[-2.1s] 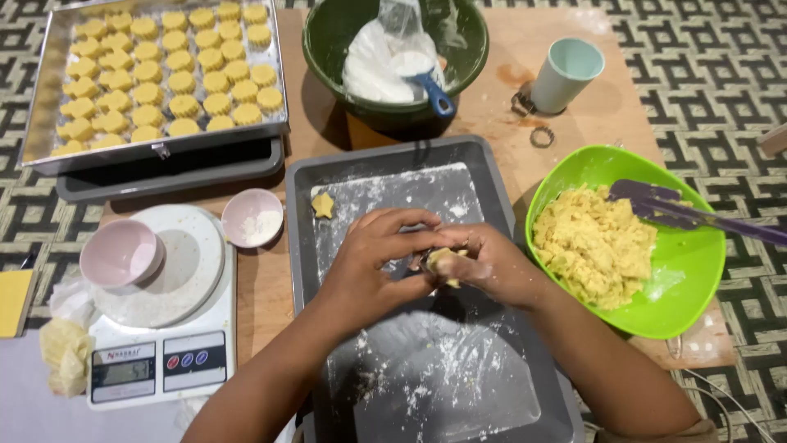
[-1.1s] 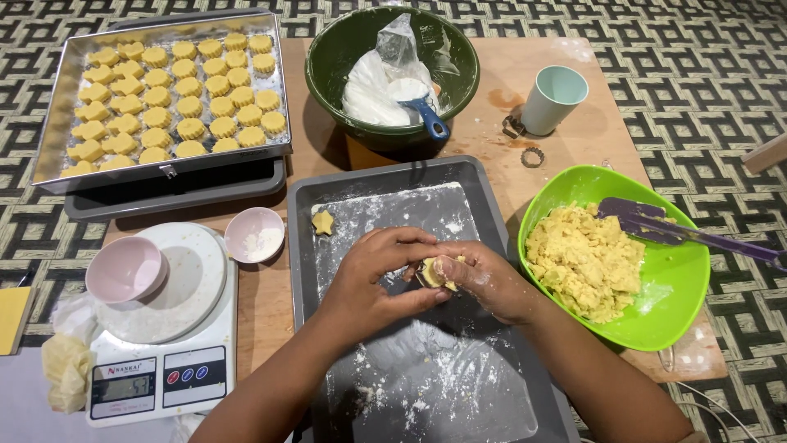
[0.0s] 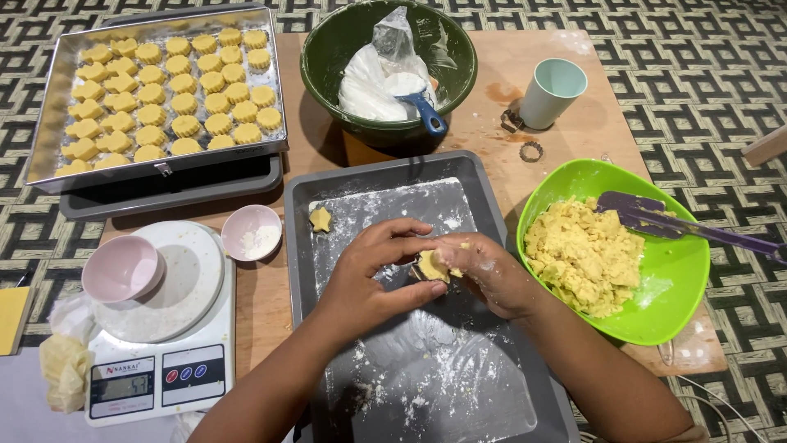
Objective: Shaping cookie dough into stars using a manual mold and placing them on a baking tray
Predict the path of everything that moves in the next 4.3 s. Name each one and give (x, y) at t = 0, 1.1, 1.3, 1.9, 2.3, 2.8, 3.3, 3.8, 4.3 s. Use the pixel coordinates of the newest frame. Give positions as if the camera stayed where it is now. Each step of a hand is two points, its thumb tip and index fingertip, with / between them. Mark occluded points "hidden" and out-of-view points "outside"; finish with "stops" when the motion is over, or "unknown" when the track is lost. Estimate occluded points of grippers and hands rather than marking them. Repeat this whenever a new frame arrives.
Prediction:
star-shaped dough piece: (433, 265) (429, 267) (432, 272) (431, 265) (427, 258) (416, 259) (422, 264) (429, 273) (429, 279)
left hand: (443, 290)/(440, 241) (440, 290)/(445, 241) (443, 299)/(448, 243) (439, 292)/(442, 242) (430, 280)/(432, 230) (427, 280)/(428, 225) (442, 283)/(437, 237) (442, 292)/(442, 245) (437, 290)/(444, 251)
right hand: (444, 250)/(420, 261) (430, 259)/(412, 254) (436, 253)/(424, 264) (425, 256)/(405, 249) (421, 248)/(404, 239) (427, 259)/(410, 244) (441, 249)/(406, 255) (430, 255)/(407, 258) (419, 269)/(415, 268)

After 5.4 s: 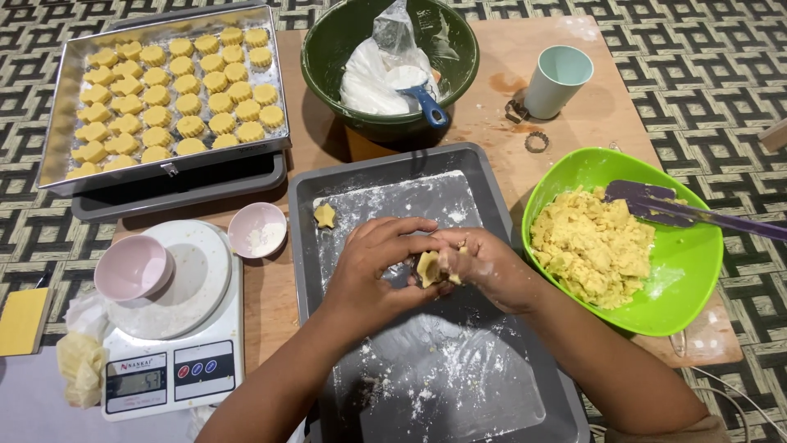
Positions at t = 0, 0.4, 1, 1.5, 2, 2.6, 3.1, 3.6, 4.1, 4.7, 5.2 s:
metal star cookie cutter: (421, 269) (422, 270) (423, 274) (425, 276) (429, 276) (421, 266) (419, 259) (419, 260) (400, 236) (422, 235) (420, 259)
star-shaped dough piece: (430, 268) (431, 267) (431, 272) (435, 274) (439, 275) (433, 265) (426, 257) (430, 259) (402, 232) (427, 235) (426, 256)
left hand: (442, 286)/(445, 245) (446, 284)/(448, 245) (449, 289)/(449, 246) (440, 288)/(450, 248) (443, 287)/(455, 251) (450, 284)/(446, 240) (449, 276)/(441, 229) (447, 283)/(441, 231) (429, 253)/(408, 210) (439, 275)/(419, 214) (446, 277)/(442, 231)
right hand: (425, 266)/(410, 259) (424, 261)/(404, 256) (420, 264)/(416, 265) (421, 275)/(421, 267) (429, 267)/(409, 227) (456, 226)/(419, 198) (445, 242)/(421, 205) (434, 249)/(414, 197) (467, 220)/(430, 188) (440, 240)/(441, 184) (429, 257)/(428, 189)

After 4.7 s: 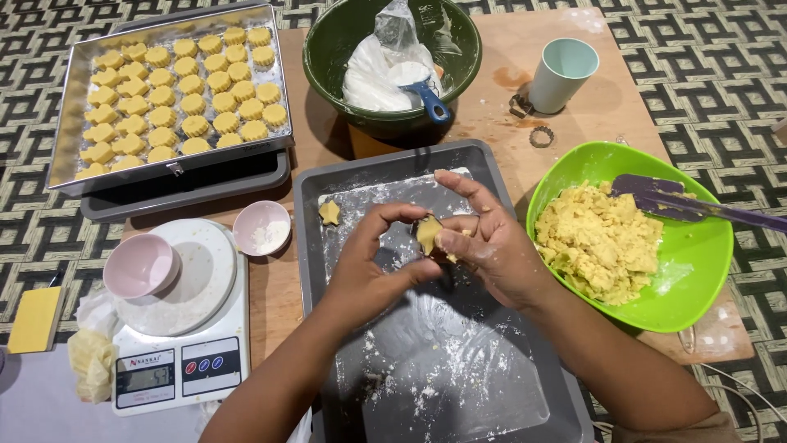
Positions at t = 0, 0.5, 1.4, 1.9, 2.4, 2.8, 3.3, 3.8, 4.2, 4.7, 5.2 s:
metal star cookie cutter: (423, 234) (421, 258) (422, 257) (427, 265) (429, 268) (435, 274) (424, 254) (418, 253) (416, 252) (420, 254) (420, 262)
star-shaped dough piece: (428, 234) (427, 255) (428, 253) (436, 264) (438, 267) (446, 275) (431, 250) (423, 251) (421, 249) (426, 251) (431, 261)
left hand: (441, 274)/(420, 213) (447, 276)/(443, 230) (448, 273)/(443, 226) (445, 272)/(447, 239) (444, 277)/(447, 243) (438, 271)/(449, 246) (446, 279)/(438, 227) (440, 273)/(432, 228) (439, 272)/(433, 221) (435, 275)/(434, 219) (433, 277)/(440, 231)
right hand: (442, 239)/(442, 182) (430, 256)/(429, 188) (453, 235)/(431, 193) (453, 247)/(421, 197) (454, 262)/(419, 199) (453, 280)/(412, 202) (442, 249)/(420, 203) (443, 233)/(423, 203) (450, 228)/(423, 200) (456, 230)/(424, 203) (444, 254)/(413, 208)

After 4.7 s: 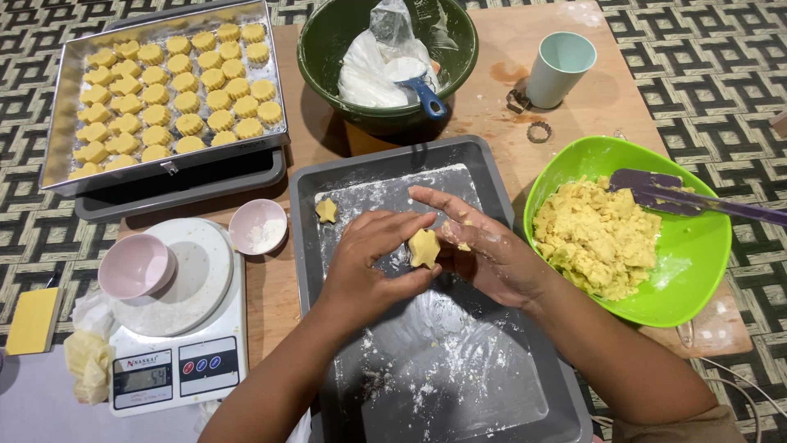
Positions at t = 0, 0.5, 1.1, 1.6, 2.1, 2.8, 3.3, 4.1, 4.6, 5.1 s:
metal star cookie cutter: (418, 251) (419, 259) (403, 243) (319, 331) (306, 348) stops
star-shaped dough piece: (424, 247) (430, 258) (433, 234) (412, 264) (422, 290) (432, 308) (415, 292) (348, 206) stops
left hand: (434, 272)/(433, 215) (432, 274)/(439, 227) (412, 259)/(411, 210) (350, 338)/(332, 297) (337, 351)/(317, 322) stops
right hand: (455, 226)/(423, 200) (443, 251)/(412, 205) (437, 220)/(410, 203) (406, 276)/(394, 223) (423, 312)/(412, 269) (439, 330)/(413, 300) (420, 301)/(398, 291) (343, 207)/(340, 201) (344, 201)/(341, 192) (362, 194)/(343, 177)

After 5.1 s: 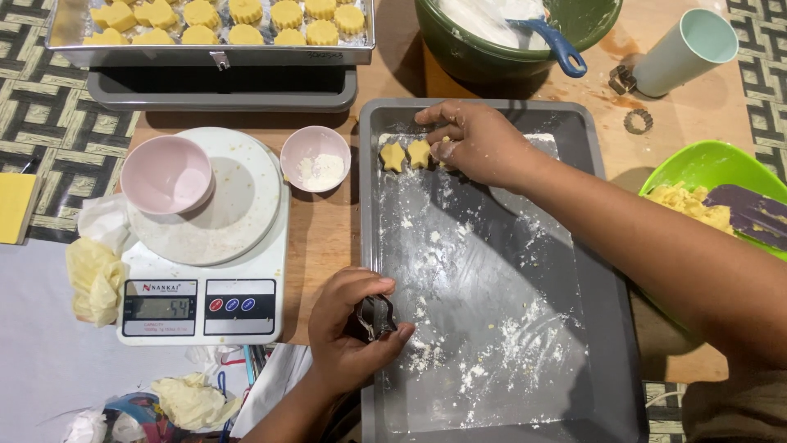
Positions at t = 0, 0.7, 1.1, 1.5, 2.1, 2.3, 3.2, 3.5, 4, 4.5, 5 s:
metal star cookie cutter: (375, 316) (375, 316) (373, 316) (375, 317) (374, 316) (374, 315) (377, 316) (398, 315) (510, 283) (536, 242) (525, 217)
left hand: (409, 323)/(388, 288) (408, 324)/(388, 287) (407, 322)/(387, 287) (408, 327)/(389, 288) (407, 325)/(390, 287) (408, 324)/(388, 287) (411, 324)/(392, 287) (424, 333)/(413, 281) (519, 309)/(538, 266) (543, 270)/(552, 220) (526, 232)/(539, 209)
right hand: (441, 146)/(419, 121) (440, 158)/(415, 122) (401, 184)/(407, 123) (394, 177)/(397, 138) (413, 182)/(415, 121) (416, 181)/(422, 133) (434, 168)/(436, 120) (675, 208)/(682, 148) (727, 274)/(714, 236) (693, 259)/(680, 240) (694, 264)/(668, 236)

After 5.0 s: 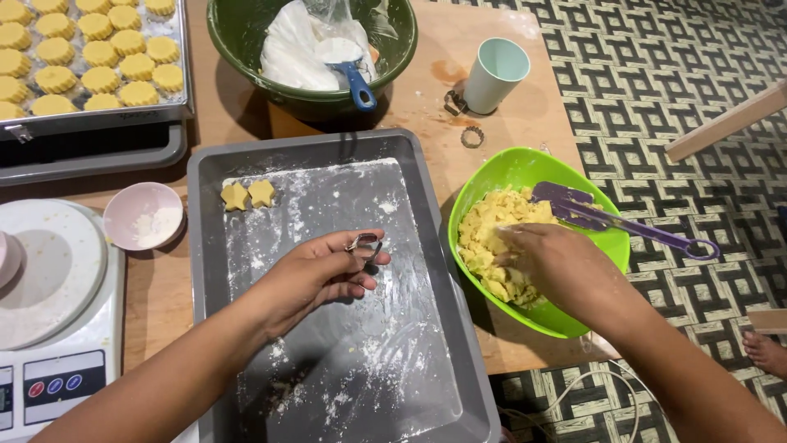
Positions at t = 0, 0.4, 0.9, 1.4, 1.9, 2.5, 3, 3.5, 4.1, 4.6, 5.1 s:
small lump of yellow dough: hidden hidden hidden hidden (533, 216) (563, 192) (543, 200) (543, 206) (547, 207) (559, 210) (555, 194)
left hand: (360, 263)/(382, 236) (354, 257)/(376, 228) (352, 255)/(376, 227) (349, 255)/(375, 229) (354, 250)/(374, 229) (358, 244)/(376, 230) (359, 245)/(377, 229) (358, 244)/(374, 228) stops
right hand: (524, 264)/(503, 242) (513, 219)/(508, 203) (486, 273)/(480, 258) (504, 254)/(517, 232) (531, 228)/(520, 208) (560, 197)/(547, 178) (587, 167)/(537, 164) (558, 200)/(568, 168) (544, 208)/(567, 198) (558, 207)/(572, 193) (545, 196)/(530, 198)

